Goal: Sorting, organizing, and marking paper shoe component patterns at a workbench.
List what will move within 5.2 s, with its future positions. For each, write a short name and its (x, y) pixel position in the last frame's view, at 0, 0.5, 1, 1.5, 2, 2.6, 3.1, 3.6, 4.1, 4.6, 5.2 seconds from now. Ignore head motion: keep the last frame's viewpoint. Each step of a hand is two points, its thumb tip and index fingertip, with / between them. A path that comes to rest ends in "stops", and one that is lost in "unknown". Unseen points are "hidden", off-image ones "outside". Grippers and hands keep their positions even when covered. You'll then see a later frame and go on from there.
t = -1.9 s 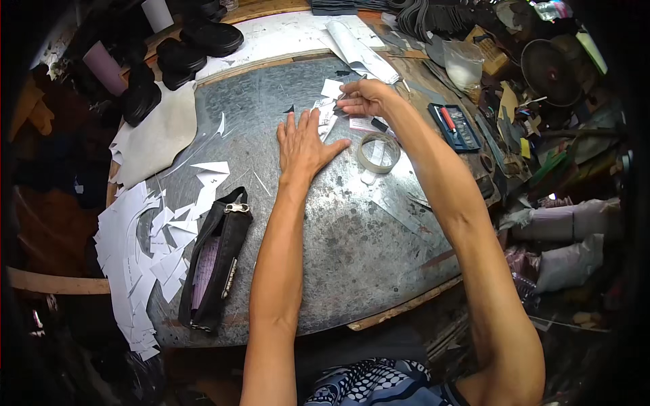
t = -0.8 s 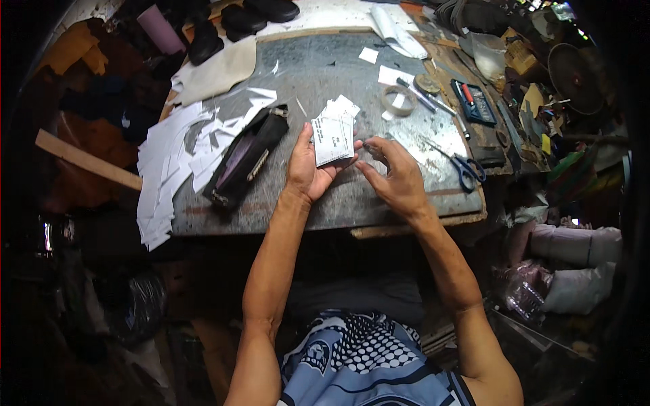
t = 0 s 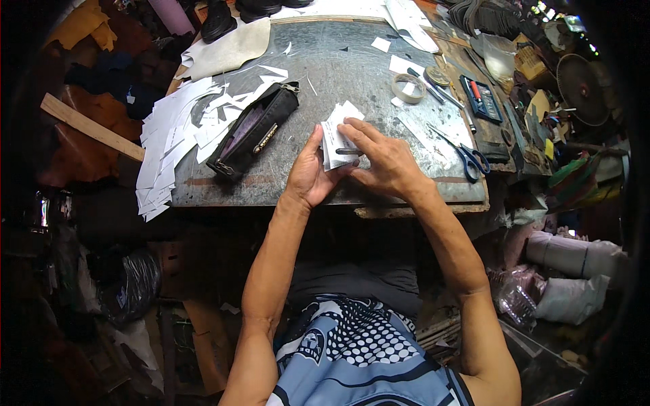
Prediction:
stack of long white paper patterns: (339, 141) (337, 136) (375, 112) (404, 120) (352, 177) (352, 199) (342, 196) (345, 196) (340, 189) (336, 175) (330, 171)
dark marker pen: (349, 151) (376, 135) (423, 112) (451, 137) (433, 162) (404, 197) (406, 192) (388, 208) (393, 204) (384, 213) (392, 208)
left hand: (315, 127)/(343, 125) (317, 121)/(338, 121) (334, 119)/(341, 106) (338, 148)/(345, 127) (355, 162)/(365, 151) (357, 189)/(367, 176) (344, 191)/(355, 179) (313, 173)/(348, 163) (342, 176)/(348, 155) (341, 172)/(357, 163) (331, 163)/(341, 152)
right hand: (353, 172)/(345, 127) (362, 141)/(353, 134) (407, 113)/(400, 108) (440, 133)/(441, 120) (394, 219)/(381, 209) (382, 194)/(374, 191) (384, 185)/(381, 178) (367, 205)/(367, 209) (371, 201)/(373, 205) (363, 209)/(361, 207) (368, 207)/(358, 212)

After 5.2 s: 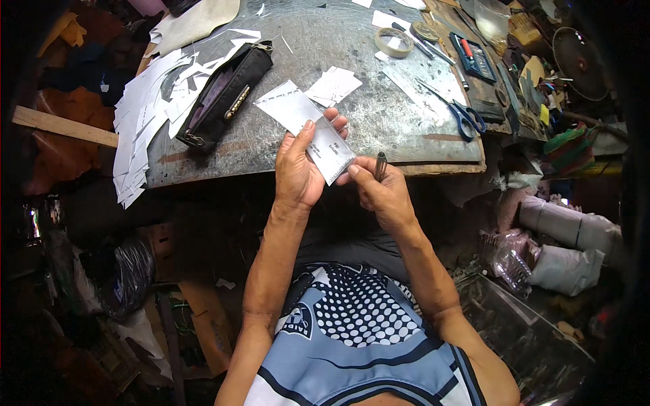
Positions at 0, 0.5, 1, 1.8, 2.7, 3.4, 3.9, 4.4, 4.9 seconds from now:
stack of long white paper patterns: (310, 130) (310, 127) (314, 131) (274, 117) (283, 105) (285, 103) (303, 93) (280, 103) (283, 100)
dark marker pen: (381, 167) (376, 163) (382, 167) (382, 89) hidden hidden hidden (376, 68) (376, 68)
folded white paper pattern: hidden hidden hidden hidden hidden (356, 66) (355, 71) (369, 94) (362, 101)
left hand: (310, 122)/(321, 109) (315, 122)/(324, 107) (310, 117)/(323, 103) (271, 106)/(288, 97) (279, 91)/(293, 89) (281, 90)/(296, 89) (317, 78)/(314, 69) (287, 87)/(289, 78) (286, 83)/(296, 79)
right hand: (354, 167)/(343, 174) (349, 159)/(343, 173) (353, 168)/(351, 179) (369, 93)/(377, 85) (358, 76)/(358, 64) (378, 61)/(371, 55) (383, 67)/(374, 61) (400, 79)/(394, 78) (364, 48)/(354, 46)

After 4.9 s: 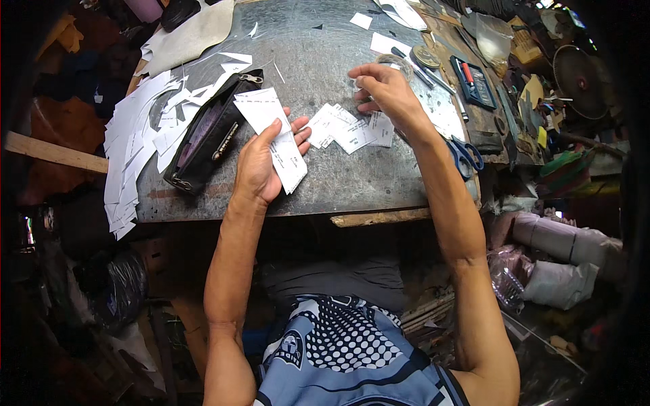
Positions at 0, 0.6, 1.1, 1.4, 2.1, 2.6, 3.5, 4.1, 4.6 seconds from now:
stack of long white paper patterns: (274, 137) (278, 138) (279, 137) (277, 136) (298, 149) (290, 146) (300, 160) (303, 161) (293, 139)
folded white paper pattern: hidden hidden hidden (321, 122) (363, 116) (337, 144) (341, 152) (340, 154) (336, 150)
small pile of folded paper patterns: (328, 124) (322, 124) (316, 132) (332, 133) stops
left hand: (277, 120)/(288, 112) (279, 120)/(293, 112) (281, 120)/(294, 111) (279, 118)/(291, 109) (299, 126)/(316, 120) (322, 144)/(314, 126) (318, 151)/(326, 135) (321, 154)/(330, 142) (320, 149)/(315, 130)
right hand: (362, 79)/(351, 76) (338, 78)/(331, 79) (347, 115)/(331, 96) (342, 132)/(317, 97) (378, 121)/(369, 114) (364, 141)/(359, 131) (361, 152)/(354, 159) (360, 153)/(353, 162) (355, 144)/(353, 147)

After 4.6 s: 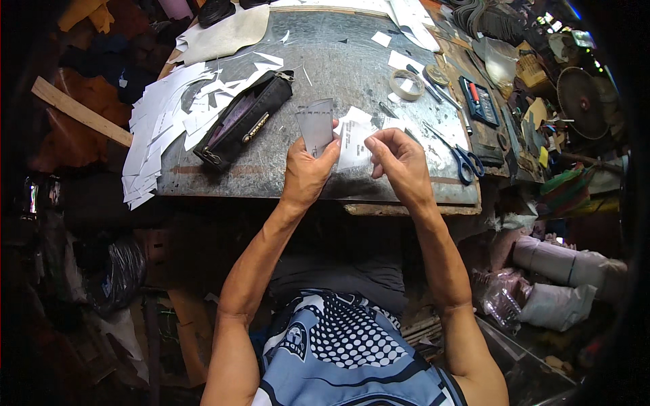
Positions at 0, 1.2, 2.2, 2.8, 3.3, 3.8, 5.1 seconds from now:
stack of long white paper patterns: (317, 132) (322, 155) (316, 147) (306, 139) (311, 139) (266, 152) (295, 130)
left hand: (341, 142)/(337, 127) (298, 121)/(345, 123) (319, 133)/(330, 121) (307, 122)/(317, 107) (311, 125)/(329, 116) (272, 139)/(293, 133) (305, 123)/(317, 118)
right hand: (372, 140)/(369, 144) (369, 159)/(367, 130) (339, 186)/(339, 165) (331, 205)/(332, 198) (346, 187)/(345, 187) (357, 165)/(360, 161) (378, 97)/(370, 94)

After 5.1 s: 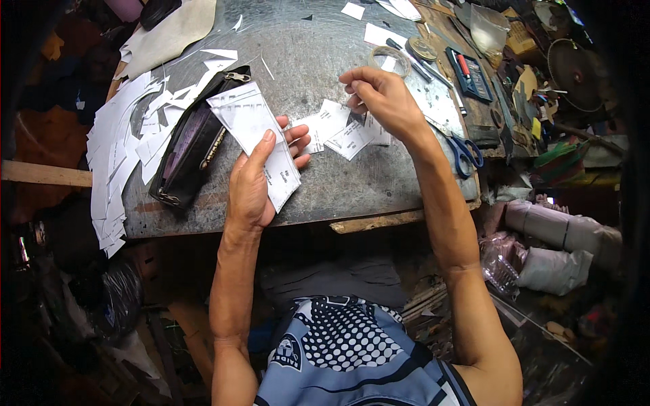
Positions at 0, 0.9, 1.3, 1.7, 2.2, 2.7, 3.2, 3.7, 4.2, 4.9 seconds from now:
stack of long white paper patterns: (259, 142) (264, 139) (263, 139) (262, 138) (256, 141) (255, 139) (268, 130) (270, 139) (270, 143) (262, 139)
folded white paper pattern: hidden hidden hidden hidden (322, 122) (335, 132) (314, 122) (319, 144) (321, 149) (313, 141)
left hand: (269, 133)/(284, 121) (273, 129)/(286, 121) (271, 130)/(285, 121) (271, 129)/(285, 120) (265, 130)/(278, 121) (264, 127)/(276, 119) (281, 123)/(289, 115) (310, 142)/(300, 117) (309, 150)/(298, 120) (301, 141)/(294, 129)
right hand: (356, 84)/(345, 79) (331, 67)/(326, 66) (325, 73)/(323, 74) (324, 74)/(321, 78) (307, 94)/(299, 87) (323, 104)/(311, 98) (323, 110)/(305, 102) (341, 122)/(326, 113) (353, 148)/(337, 150) (341, 160)/(339, 127)

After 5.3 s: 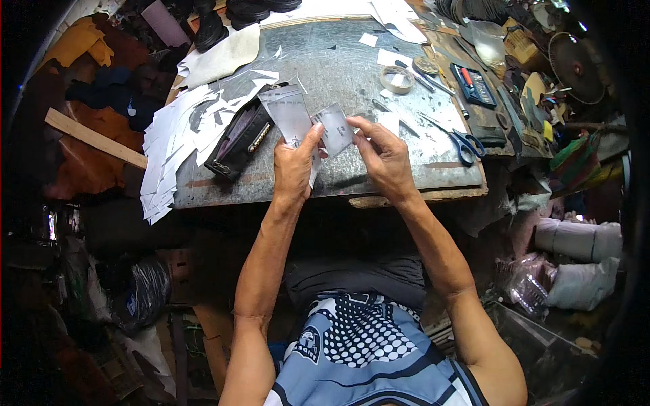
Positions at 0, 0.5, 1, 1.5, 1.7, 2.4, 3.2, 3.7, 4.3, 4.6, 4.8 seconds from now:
stack of long white paper patterns: (294, 128) (294, 128) (292, 128) (293, 128) (295, 125) (303, 138) (295, 138) (306, 139) (290, 128) (280, 125) (277, 129)
folded white paper pattern: (334, 130) (330, 135) (328, 134) (328, 134) (333, 138) (345, 157) (345, 148) (326, 166) hidden hidden hidden
left hand: (320, 127)/(319, 127) (320, 126)/(319, 122) (316, 126)/(314, 120) (317, 127)/(314, 120) (321, 129)/(320, 123) (314, 127)/(325, 124) (291, 123)/(314, 123) (309, 128)/(324, 126) (303, 129)/(306, 124) (299, 133)/(301, 125) (295, 131)/(297, 121)
right hand: (358, 138)/(351, 119) (350, 137)/(345, 132) (349, 139)/(346, 131) (344, 137)/(339, 128) (351, 129)/(352, 124) (357, 151)/(352, 133) (357, 143)/(351, 146) (327, 144)/(328, 128) (373, 124)/(370, 116) (343, 136)/(347, 120) (332, 136)/(339, 111)

